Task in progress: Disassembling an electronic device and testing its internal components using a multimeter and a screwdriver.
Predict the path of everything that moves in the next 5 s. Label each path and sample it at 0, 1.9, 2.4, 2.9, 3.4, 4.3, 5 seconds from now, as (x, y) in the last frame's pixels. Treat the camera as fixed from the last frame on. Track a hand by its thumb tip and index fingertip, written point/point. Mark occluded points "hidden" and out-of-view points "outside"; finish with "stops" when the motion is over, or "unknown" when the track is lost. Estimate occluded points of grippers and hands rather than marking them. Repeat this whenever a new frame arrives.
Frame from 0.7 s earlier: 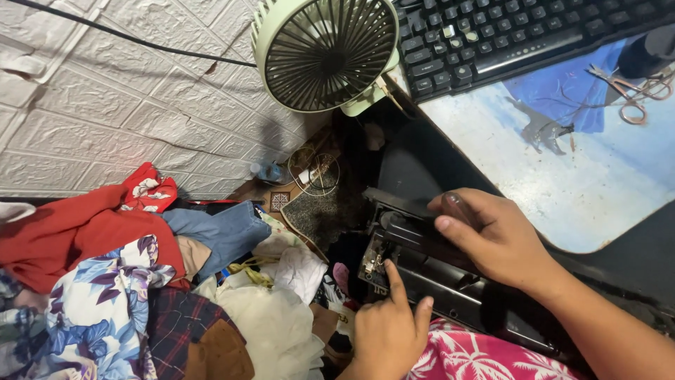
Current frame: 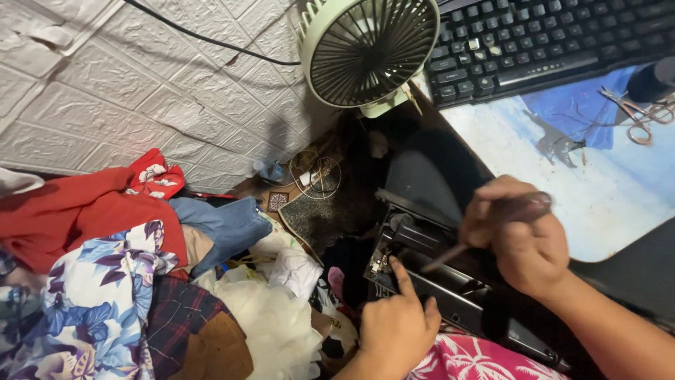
large brown-handled screwdriver: (489, 226) (598, 178) stops
small red screwdriver: hidden outside (571, 161) (408, 233) (404, 234) (399, 241) hidden
right hand: (509, 229)/(478, 197) outside outside/(671, 152) (403, 243)/(405, 231) (399, 239)/(402, 238) (396, 254)/(390, 229) (388, 252)/(388, 245)

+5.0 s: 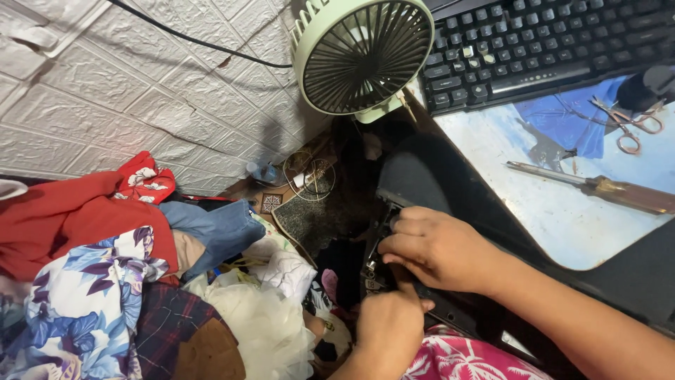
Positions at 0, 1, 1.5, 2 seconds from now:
right hand: (384, 259)/(384, 251) (392, 265)/(372, 252) (393, 266)/(370, 245) (390, 265)/(371, 251)

